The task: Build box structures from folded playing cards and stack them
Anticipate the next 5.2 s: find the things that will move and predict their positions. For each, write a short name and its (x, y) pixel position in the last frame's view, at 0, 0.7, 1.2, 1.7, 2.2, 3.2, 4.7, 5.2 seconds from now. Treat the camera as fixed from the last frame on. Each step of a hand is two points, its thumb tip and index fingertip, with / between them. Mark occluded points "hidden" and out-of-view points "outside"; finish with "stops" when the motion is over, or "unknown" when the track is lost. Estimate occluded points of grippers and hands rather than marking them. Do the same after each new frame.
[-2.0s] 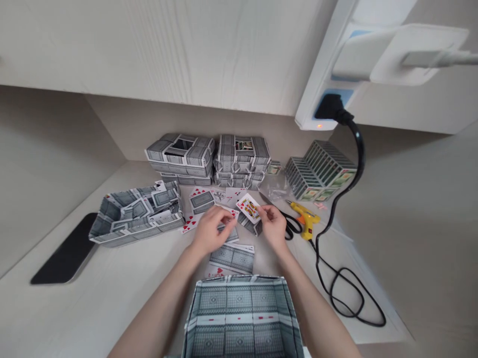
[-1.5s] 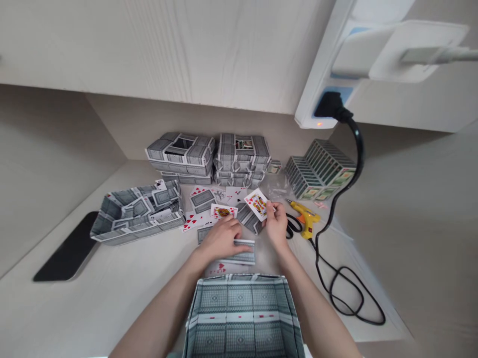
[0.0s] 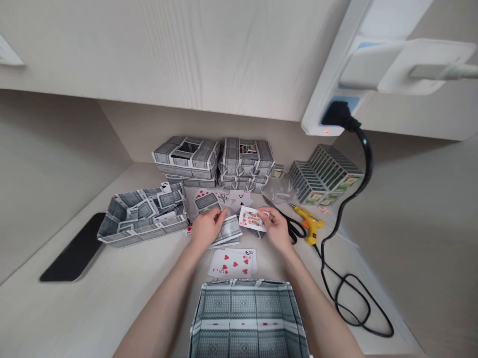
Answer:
folded face card: (252, 219) (251, 228) (252, 230) (254, 227) (255, 227) (251, 227) (246, 214) (245, 216)
grey folded card strip: (227, 230) (227, 231) (229, 234) (232, 234) (233, 235) (235, 239) (241, 244) (243, 243)
left hand: (226, 213)/(220, 221) (225, 212)/(219, 221) (228, 215)/(222, 222) (229, 214)/(222, 222) (230, 216)/(224, 225) (230, 219)/(226, 227) (240, 222)/(239, 217) (241, 221)/(238, 218)
right hand: (260, 214)/(259, 212) (256, 219)/(254, 220) (254, 219)/(252, 221) (248, 227)/(252, 224) (247, 229)/(252, 230) (242, 234)/(250, 230) (248, 221)/(245, 214) (248, 220)/(249, 219)

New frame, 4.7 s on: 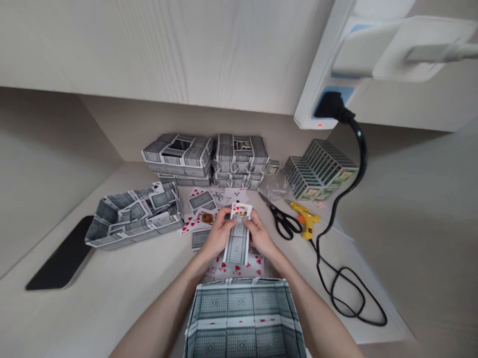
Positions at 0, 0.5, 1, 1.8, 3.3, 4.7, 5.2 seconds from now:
grey folded card strip: (237, 243) (239, 242) (238, 238) (244, 212) (243, 213) (236, 215) (235, 224)
left hand: (236, 220)/(234, 215) (236, 220)/(233, 216) (227, 217)/(230, 215) (226, 210)/(229, 204) (219, 208)/(221, 215) (235, 225)/(234, 207) (243, 235)/(240, 209)
right hand: (243, 219)/(241, 212) (244, 218)/(244, 217) (241, 219)/(240, 214) (251, 214)/(252, 214) (249, 213)/(248, 217) (249, 212)/(240, 210) (247, 211)/(239, 213)

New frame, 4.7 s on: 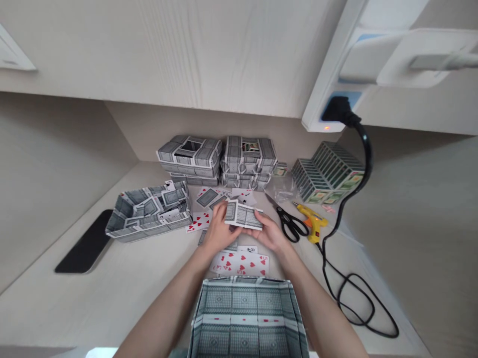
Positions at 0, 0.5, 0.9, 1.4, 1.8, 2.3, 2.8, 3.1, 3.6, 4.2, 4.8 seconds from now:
folded face card: hidden (252, 218) (248, 197) (249, 198) (260, 207) (260, 207) (260, 206) (253, 214) (254, 211) (252, 216) (254, 221)
grey folded card strip: (243, 215) (242, 223) (246, 215) (240, 209) (227, 204) (228, 205) (228, 206) (229, 207) (226, 207) (227, 209) (233, 214)
left hand: (241, 225)/(241, 207) (248, 234)/(247, 209) (246, 232)/(242, 212) (228, 205)/(230, 214) (214, 198)/(216, 207) (213, 200)/(216, 207) (213, 199)/(216, 206) (213, 200)/(217, 206) (211, 198)/(217, 205) (210, 199)/(214, 209) (216, 202)/(219, 213)
right hand: (255, 212)/(246, 210) (253, 211)/(245, 213) (262, 206)/(253, 202) (258, 208)/(256, 205) (261, 208)/(263, 206) (262, 207)/(265, 206) (263, 206)/(264, 206) (251, 212)/(253, 210) (259, 208)/(259, 208) (252, 213)/(251, 214) (252, 217)/(253, 218)

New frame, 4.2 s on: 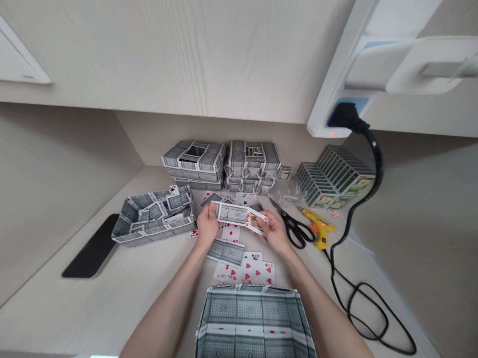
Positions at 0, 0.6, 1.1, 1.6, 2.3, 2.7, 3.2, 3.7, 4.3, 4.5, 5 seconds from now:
folded face card: (256, 221) (259, 226) (261, 227) (265, 218) (272, 211) (275, 215) (262, 215) (261, 220) (263, 221) (276, 211) (255, 217)
grey folded card strip: (232, 214) (238, 218) (242, 221) (245, 217) (251, 217) (252, 219) (250, 219) (250, 223) (252, 224) (267, 205) (250, 210)
left hand: (214, 204)/(218, 214) (220, 207)/(223, 217) (227, 210)/(228, 220) (229, 209)/(231, 219) (245, 218)/(244, 224) (246, 221)/(245, 227) (245, 222)/(245, 229) (247, 222)/(246, 230) (244, 220)/(243, 233) (234, 215)/(240, 224) (231, 213)/(234, 221)
right hand: (257, 218)/(256, 219) (257, 222)/(257, 223) (257, 221)/(256, 218) (258, 220)/(264, 212) (274, 211)/(261, 205) (272, 214)/(259, 211) (269, 212)/(261, 212) (268, 214)/(263, 226) (269, 213)/(263, 217) (283, 209)/(278, 213) (259, 217)/(259, 227)

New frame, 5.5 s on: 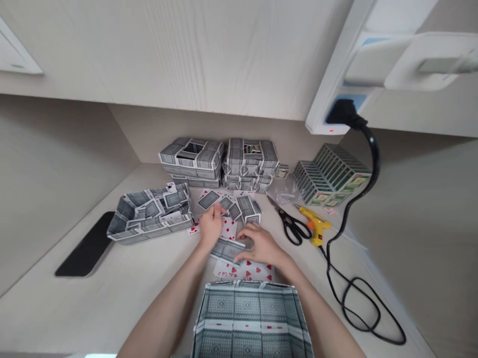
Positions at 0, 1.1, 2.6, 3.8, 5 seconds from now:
grey folded card strip: (227, 250) (233, 210) (232, 211) (232, 218) (234, 220)
folded red hearts card: (261, 271) (265, 273) (262, 213) (263, 217) (264, 217)
left hand: (219, 205)/(225, 213) (227, 209)/(226, 211) (229, 211)/(226, 209) (230, 213)/(228, 213) (235, 221)/(233, 219)
right hand: (235, 264)/(238, 243) (249, 280)/(240, 252) (273, 211)/(273, 222) (269, 218)/(267, 222) (268, 215)/(267, 224)

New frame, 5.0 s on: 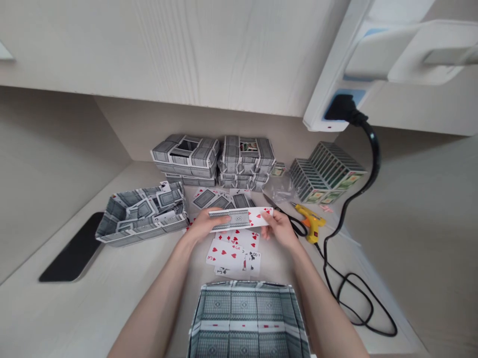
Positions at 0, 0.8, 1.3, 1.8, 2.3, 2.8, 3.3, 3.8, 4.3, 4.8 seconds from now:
grey folded card strip: (230, 220) (231, 221) (233, 222) (243, 216) (242, 246) (243, 239) (249, 239) (250, 237) (254, 239) (256, 239)
folded red hearts card: (260, 216) (257, 219) (257, 219) (269, 204) (240, 213) (232, 209) (235, 213) (235, 212) (244, 221) (246, 222)
left hand: (231, 220)/(229, 218) (233, 220)/(229, 219) (235, 221)/(230, 219) (238, 215)/(241, 204) (237, 214)/(236, 219) (231, 209)/(233, 206) (234, 213)/(236, 214) (240, 217)/(238, 215) (241, 221)/(245, 215) (247, 230)/(253, 217)
right hand: (264, 213)/(263, 223) (256, 215)/(258, 229) (252, 217)/(255, 229) (263, 211)/(265, 213) (243, 226)/(242, 226) (242, 232)/(243, 220) (242, 227)/(240, 226) (244, 225)/(240, 225) (245, 224)/(241, 229) (250, 218)/(241, 224)

